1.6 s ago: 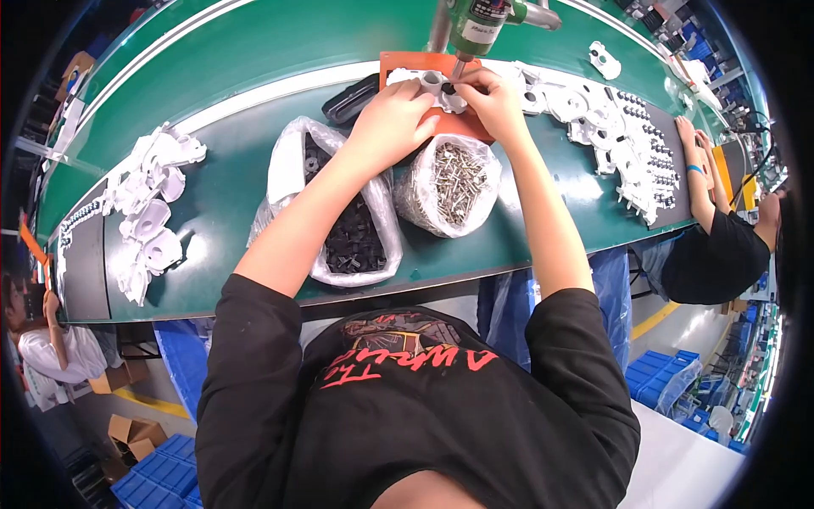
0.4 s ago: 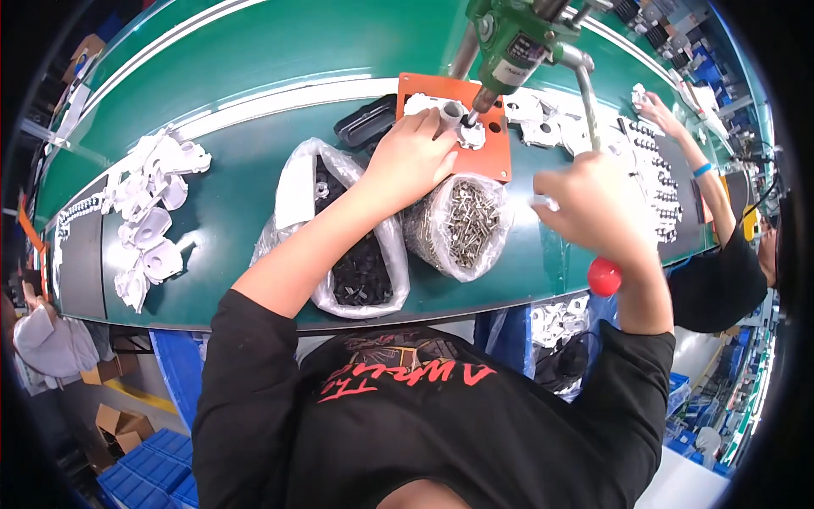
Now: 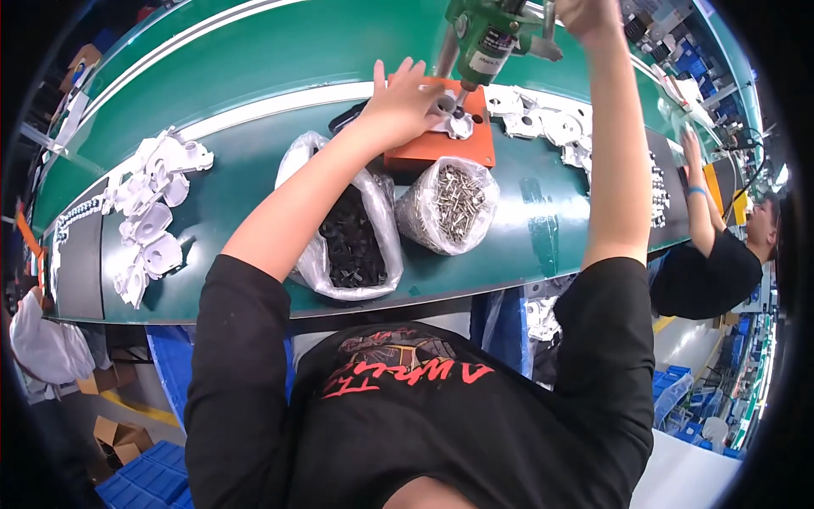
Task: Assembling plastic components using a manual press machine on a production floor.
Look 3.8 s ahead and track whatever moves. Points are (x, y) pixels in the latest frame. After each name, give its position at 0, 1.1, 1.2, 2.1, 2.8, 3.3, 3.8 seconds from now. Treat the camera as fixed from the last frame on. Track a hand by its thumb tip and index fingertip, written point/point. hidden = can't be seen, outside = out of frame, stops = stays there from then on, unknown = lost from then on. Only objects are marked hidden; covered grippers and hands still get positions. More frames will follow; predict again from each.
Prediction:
white plastic housing assembly: (444, 111) (423, 62) stops
white plastic housing with tube: (189, 155) (190, 162) (204, 143) (386, 181) (445, 109) (439, 113) (433, 113)
white plastic cover plate: (523, 125) (561, 137) (544, 159) (413, 157) hidden hidden hidden
small metal pin: hidden hidden hidden hidden hidden (454, 194) (478, 176)
left hand: (436, 114)/(433, 85) (193, 151)/(182, 142) (200, 137)/(190, 132) (388, 162)/(389, 143) (419, 117)/(421, 107) (428, 123)/(427, 117) (348, 234)/(344, 219)
right hand: outside (592, 112)/(568, 117) (580, 127)/(557, 125) (390, 177)/(404, 116) (462, 207)/(465, 187) (462, 203)/(461, 196) (485, 185)/(481, 172)

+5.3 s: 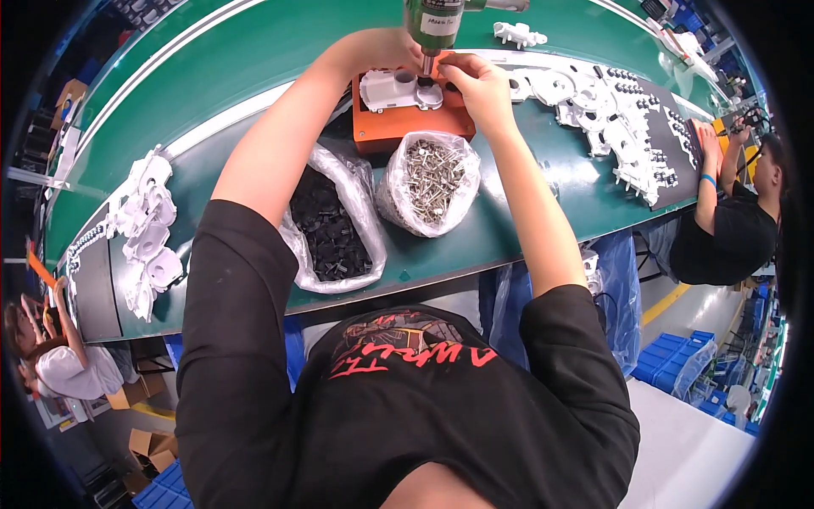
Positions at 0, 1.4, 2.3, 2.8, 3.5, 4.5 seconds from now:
white plastic housing with tube: (399, 89) (401, 85) (401, 84) (403, 86) (271, 30) (293, 34)
white plastic housing with tube: (161, 268) (161, 268) (161, 268) (161, 268) (161, 268) (178, 286)
white plastic cover plate: (480, 67) (480, 67) (480, 67) (480, 67) (471, 65) (523, 106)
small metal pin: (436, 66) (429, 82) hidden hidden hidden hidden
left hand: (427, 68)/(418, 64) (416, 119)/(408, 102) (413, 120)/(409, 103) (407, 97)/(394, 66) (314, 59)/(281, 31) (172, 281)/(164, 267)
right hand: (444, 66)/(439, 60) (443, 94)/(431, 85) unknown

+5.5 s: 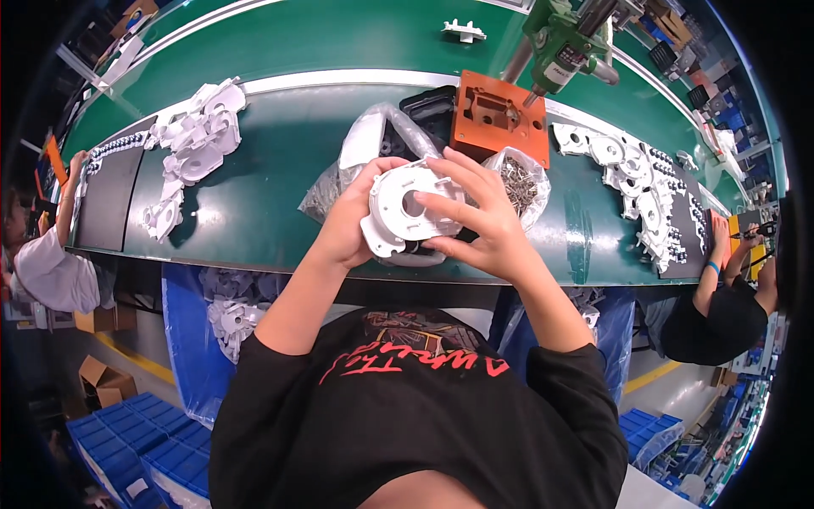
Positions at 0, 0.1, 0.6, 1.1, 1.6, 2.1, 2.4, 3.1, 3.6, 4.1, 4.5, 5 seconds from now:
white plastic housing with tube: (385, 229) (379, 233) (412, 136) (476, 115) (507, 108) (504, 112) (501, 113) (501, 113) (501, 113) (509, 115) stops
white plastic cover plate: (415, 204) (408, 208) (427, 150) hidden hidden hidden hidden hidden hidden hidden hidden hidden
small black plastic piece: hidden hidden hidden hidden hidden hidden (409, 161) (477, 87) (512, 112) stops
small metal pin: hidden hidden hidden hidden hidden hidden hidden (510, 167) (556, 146) (519, 108) stops
left hand: (385, 172)/(409, 164) (393, 176)/(412, 164) (388, 159)/(426, 138) (463, 137)/(450, 117) (482, 109)/(491, 101) (485, 120)/(488, 112) (412, 167)/(409, 157) (469, 81)/(462, 83) (510, 105)/(505, 96) (502, 105)/(494, 82) (501, 142)/(496, 104) (492, 146)/(501, 111)
right hand: (435, 241)/(420, 198) (427, 247)/(412, 201) (427, 186)/(443, 138) (476, 193)/(500, 136) (501, 193)/(505, 171) (497, 190)/(502, 177) (501, 185)/(506, 179) (515, 175)/(513, 167) (562, 148)/(557, 139) (523, 109)/(523, 106) stops

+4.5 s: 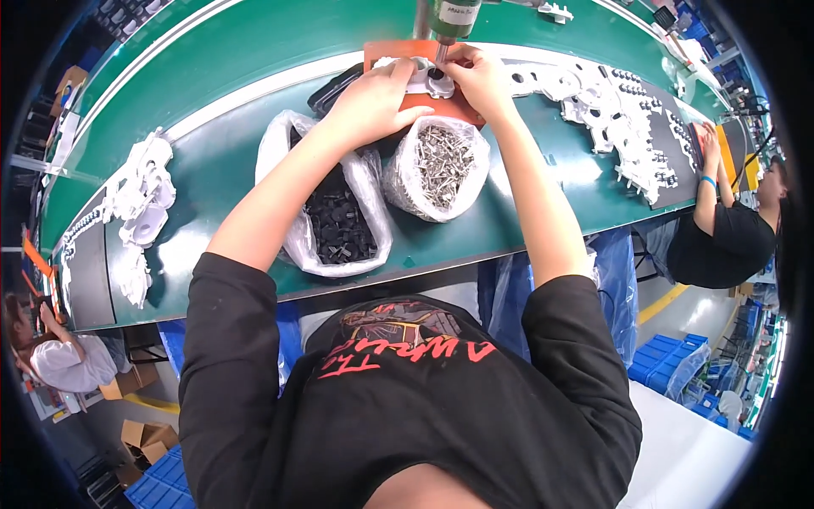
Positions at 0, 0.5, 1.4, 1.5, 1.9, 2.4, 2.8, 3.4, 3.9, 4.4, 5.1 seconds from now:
press lever with red knob: outside outside outside outside outside (530, 6) outside outside stops
white plastic housing with tube: (420, 76) (416, 75) (405, 74) (406, 71) (405, 69) (389, 66) (407, 68) (288, 14) (219, 44) stops
white plastic housing with tube: hidden hidden hidden hidden hidden hidden hidden (145, 203) (146, 204) (137, 158) (353, 149)
white plastic cover plate: (520, 79) (520, 79) (520, 79) (520, 79) (520, 79) (520, 79) (520, 79) (520, 79) (516, 81) (560, 107) (359, 162)
left hand: (425, 109)/(409, 69) (418, 116)/(418, 74) (420, 115)/(420, 75) (422, 114)/(422, 78) (447, 118)/(439, 92) (430, 119)/(421, 92) (409, 80)/(409, 61) (363, 22)/(340, 14) (149, 205)/(130, 197) (133, 170)/(135, 165) (352, 189)/(352, 146)
right hand: (441, 63)/(444, 60) (448, 65)/(450, 60) (455, 93)/(442, 75) (464, 91)/(452, 73) unknown

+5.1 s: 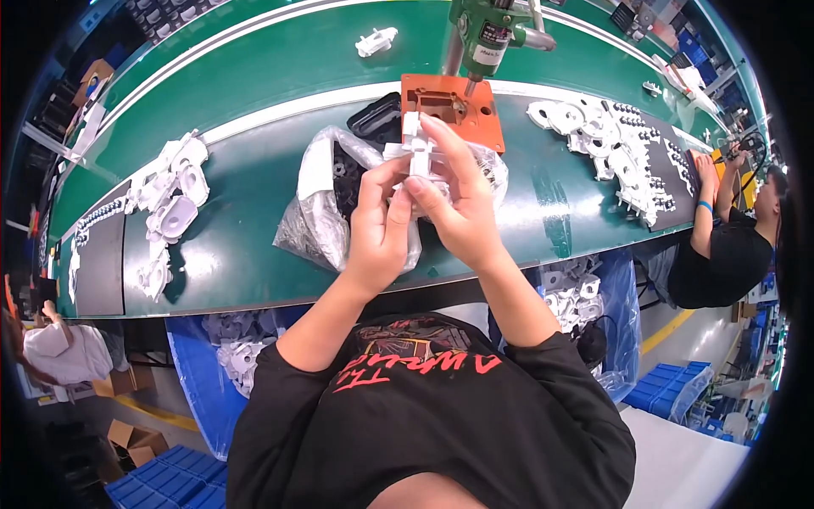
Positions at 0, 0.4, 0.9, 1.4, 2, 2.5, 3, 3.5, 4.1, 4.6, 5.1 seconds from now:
white plastic housing with tube: (407, 155) (406, 155) (446, 102) stops
small black plastic piece: hidden hidden hidden hidden hidden (351, 191) (407, 103) (456, 74) (458, 106) stops
small metal pin: hidden hidden hidden hidden hidden (474, 163) (492, 157) (501, 152) (489, 111) (464, 102) hidden
left hand: (401, 190)/(402, 156) (419, 189)/(398, 167) (433, 114)/(442, 101) (442, 117)/(446, 108) (402, 122)/(407, 108) (345, 198)/(341, 191) (405, 101)/(408, 98) (462, 69)/(464, 62) (462, 98)/(461, 89) (445, 141)/(437, 112) (448, 143)/(449, 111)
right hand: (410, 181)/(420, 125) (447, 176)/(435, 108) (473, 180)/(473, 165) (472, 185)/(465, 173) (468, 179)/(466, 171) (480, 168)/(478, 161) (497, 162)/(494, 156) (508, 157)/(507, 149) (496, 112)/(496, 106) (466, 101)/(467, 97) (472, 113)/(466, 105)

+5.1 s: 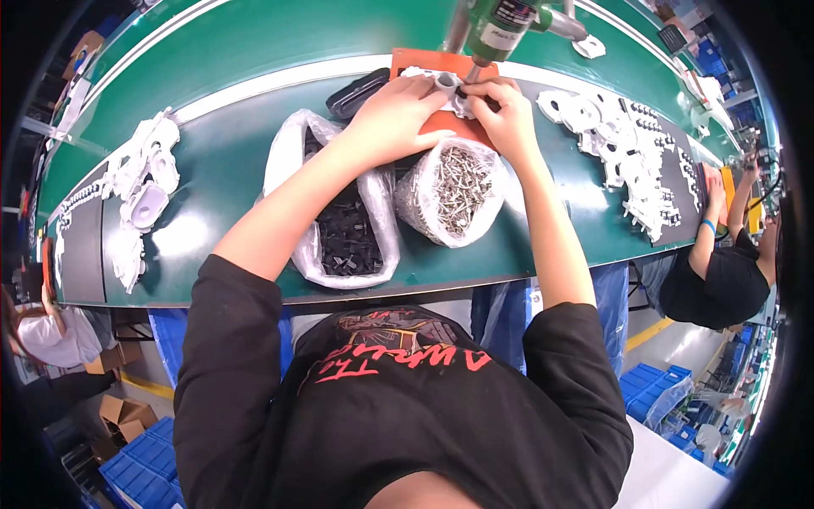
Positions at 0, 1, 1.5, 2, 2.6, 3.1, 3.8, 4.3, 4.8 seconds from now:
press lever with red knob: (570, 8) (603, 23) (646, 48) (578, 0) outside stops
white plastic housing with tube: (440, 90) (427, 85) (451, 89) (430, 55) (387, 57) stops
white plastic housing with tube: hidden (142, 205) (142, 205) (142, 205) (142, 205) (170, 186) (344, 252) (343, 262) (358, 148)
white plastic cover plate: hidden (579, 112) (579, 112) (579, 112) (593, 111) (566, 131) (365, 252) (353, 266) (367, 188)
left hand: (439, 131)/(443, 94) (451, 133)/(446, 107) (453, 111)/(445, 82) (433, 60)/(413, 45) (194, 139)/(173, 119) (160, 168)/(164, 158) (359, 150)/(408, 190) (375, 177)/(407, 200) (304, 147)/(357, 140)

